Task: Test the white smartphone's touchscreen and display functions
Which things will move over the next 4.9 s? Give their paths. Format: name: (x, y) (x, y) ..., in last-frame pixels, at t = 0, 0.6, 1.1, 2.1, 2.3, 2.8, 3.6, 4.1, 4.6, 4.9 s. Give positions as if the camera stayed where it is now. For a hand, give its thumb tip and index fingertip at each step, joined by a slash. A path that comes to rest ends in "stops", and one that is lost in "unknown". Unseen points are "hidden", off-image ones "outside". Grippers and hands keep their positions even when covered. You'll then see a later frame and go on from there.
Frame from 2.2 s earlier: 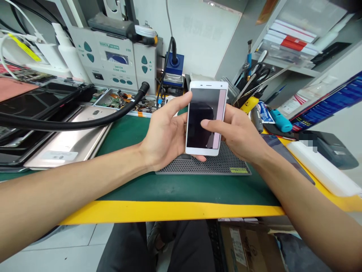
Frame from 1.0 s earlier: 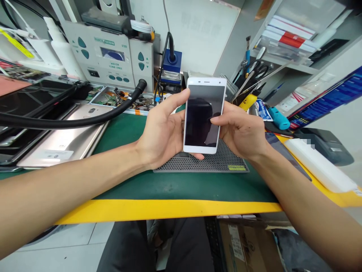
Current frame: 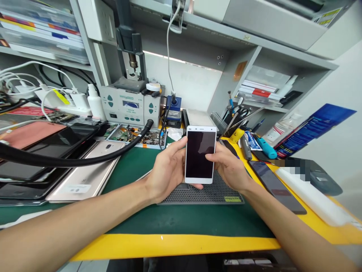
right hand: (206, 155)/(200, 147) (200, 149)/(195, 148) (206, 146)/(196, 143) (202, 150)/(195, 143) (204, 154)/(196, 143) (207, 147)/(197, 141) (210, 170)/(193, 139) (210, 138)/(195, 143) (209, 167)/(195, 139) (210, 176)/(194, 137)

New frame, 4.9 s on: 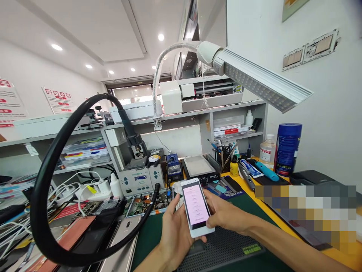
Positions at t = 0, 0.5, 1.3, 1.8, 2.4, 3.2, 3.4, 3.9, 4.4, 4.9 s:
left hand: (182, 194)/(203, 196) (183, 195)/(204, 197) (181, 195)/(204, 197) (182, 194)/(204, 197) (185, 193)/(201, 199) (183, 197)/(201, 203) stops
right hand: (208, 229)/(189, 193) (210, 220)/(191, 195) (208, 228)/(190, 194) (207, 225)/(190, 195) (209, 201)/(194, 203) (203, 200)/(193, 204) (202, 199)/(194, 205) (202, 198)/(196, 208) (205, 200)/(200, 211) (203, 202)/(192, 198)

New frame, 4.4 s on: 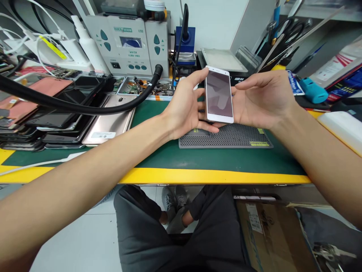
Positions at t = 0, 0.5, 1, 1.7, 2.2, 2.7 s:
right hand: (236, 89)/(232, 93) (237, 85)/(219, 79) (236, 85)/(214, 77) (235, 86)/(223, 79) (237, 85)/(226, 79) (238, 85)/(228, 79)

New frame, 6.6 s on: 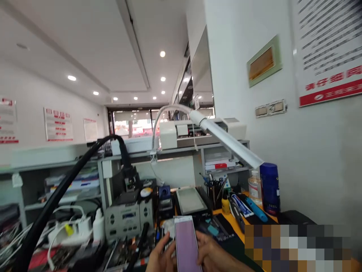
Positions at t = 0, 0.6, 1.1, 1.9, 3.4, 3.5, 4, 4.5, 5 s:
white smartphone: (187, 246) (188, 252) (186, 252) (186, 255) (185, 254) (185, 254) (186, 255) stops
left hand: (174, 234)/(184, 236) (171, 235)/(188, 236) (168, 234)/(185, 236) (173, 236)/(188, 239) (173, 238)/(188, 237) (173, 237)/(188, 237) (170, 238)/(190, 238) (169, 238)/(192, 238) (168, 238)/(192, 240)
right hand: (193, 261)/(180, 235) (189, 238)/(182, 237) outside/(181, 237) outside/(180, 240) outside/(179, 239) outside/(179, 239) (185, 265)/(180, 239) (191, 250)/(183, 240) (194, 262)/(182, 238)

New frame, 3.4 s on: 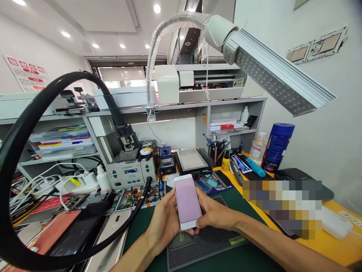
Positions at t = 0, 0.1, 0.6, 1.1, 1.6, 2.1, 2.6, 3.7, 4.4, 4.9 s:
white smartphone: (188, 201) (188, 201) (189, 202) (192, 203) (192, 203) (191, 202) (191, 203) (192, 205) (192, 205) (198, 193)
left hand: (177, 189)/(191, 188) (177, 189)/(191, 188) (174, 189)/(193, 190) (172, 190)/(195, 190) (172, 189)/(196, 191) (172, 189)/(195, 191) (174, 188)/(196, 192) (178, 190)/(196, 194) (181, 198)/(194, 194) (173, 187)/(182, 186)
right hand: (196, 230)/(182, 190) (196, 230)/(182, 190) (189, 209)/(182, 190) (194, 198)/(186, 190) (197, 207)/(185, 189) (193, 196)/(185, 190) (192, 196)/(184, 190) (206, 216)/(187, 198) (203, 220)/(184, 195) (205, 177)/(193, 183)

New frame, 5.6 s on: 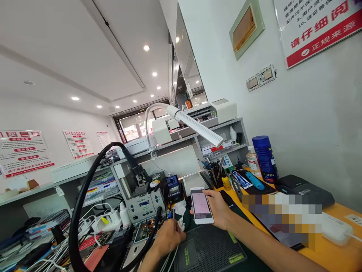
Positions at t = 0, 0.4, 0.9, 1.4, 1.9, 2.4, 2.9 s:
white smartphone: (201, 206) (205, 202) (198, 204) (191, 200) (192, 201) (191, 204) (190, 204)
white charging cable: (182, 227) (192, 224) (192, 225) (186, 221) (189, 225) (188, 227) hidden
left hand: (182, 235)/(179, 235) (196, 224)/(197, 225) (194, 224)/(198, 221) (189, 221)/(192, 218) (191, 223)/(194, 226) (191, 223)/(195, 230) unknown
right hand: (202, 191)/(196, 194) (207, 188)/(200, 195) (196, 189)/(192, 196) (194, 184)/(185, 193) (197, 185)/(183, 196) (197, 186)/(183, 197) (195, 187)/(182, 201)

